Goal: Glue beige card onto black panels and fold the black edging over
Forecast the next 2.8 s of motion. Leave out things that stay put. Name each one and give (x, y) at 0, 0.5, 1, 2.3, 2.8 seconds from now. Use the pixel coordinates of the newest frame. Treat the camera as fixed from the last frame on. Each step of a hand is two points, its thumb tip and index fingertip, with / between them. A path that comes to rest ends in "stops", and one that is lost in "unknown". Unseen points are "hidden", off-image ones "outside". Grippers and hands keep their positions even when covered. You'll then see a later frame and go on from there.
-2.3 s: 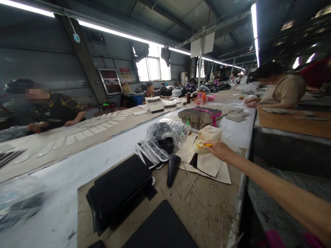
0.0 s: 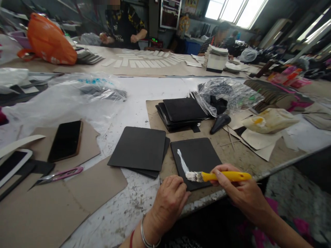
yellow-handled glue brush: (218, 177) (242, 182) (260, 160) (269, 180) (231, 187)
right hand: (215, 171)/(213, 175) (240, 175)/(236, 178) (261, 155)/(255, 156) (267, 174)/(258, 175) (229, 184)/(223, 184)

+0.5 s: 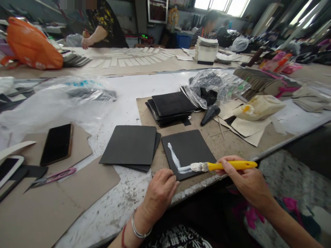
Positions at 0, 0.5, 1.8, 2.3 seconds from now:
yellow-handled glue brush: (223, 166) (242, 145) (249, 162) (213, 171)
right hand: (221, 160)/(220, 163) (242, 140)/(238, 142) (246, 157)/(240, 159) (210, 169)/(205, 169)

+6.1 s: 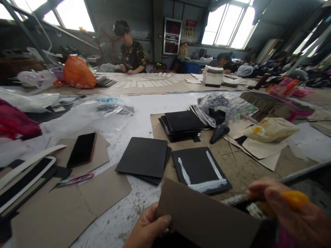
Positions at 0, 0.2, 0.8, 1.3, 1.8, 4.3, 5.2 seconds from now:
yellow-handled glue brush: hidden (230, 161) (189, 154) (196, 164) (200, 172) hidden (243, 140)
beige card sheet: (207, 217) (195, 233) (204, 222) (205, 227) (208, 230) (198, 156) (199, 147)
left hand: (174, 216)/(178, 213) (178, 234)/(182, 236) (186, 224)/(194, 222) (184, 225)/(193, 224) (185, 224)/(193, 229) (175, 167)/(170, 166) (163, 163)/(158, 157)

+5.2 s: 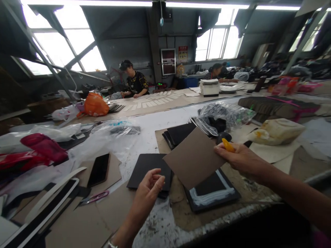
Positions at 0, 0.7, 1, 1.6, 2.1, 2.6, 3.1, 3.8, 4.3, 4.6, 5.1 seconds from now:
yellow-handled glue brush: (230, 147) (236, 176) (235, 179) (236, 185) stops
beige card sheet: (195, 158) (206, 176) (207, 180) (206, 183) stops
left hand: (165, 175)/(162, 170) (192, 182)/(187, 192) (191, 184)/(188, 195) (189, 187)/(188, 198) stops
right hand: (214, 147)/(219, 155) (225, 175)/(233, 183) (224, 177)/(232, 185) (224, 182)/(233, 191) (224, 182)/(232, 191) stops

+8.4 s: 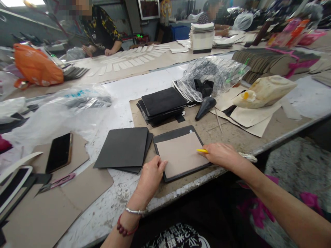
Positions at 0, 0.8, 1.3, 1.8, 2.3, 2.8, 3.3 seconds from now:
yellow-handled glue brush: (220, 154) (226, 158) (241, 161) (220, 164) (192, 167) (226, 156) (211, 177)
left hand: (164, 161)/(161, 168) (202, 159)/(198, 143) (193, 157)/(188, 138) (184, 180)/(184, 159) (168, 180)/(168, 167) stops
right hand: (203, 152)/(205, 154) (204, 155)/(206, 157) (222, 154)/(223, 157) unknown

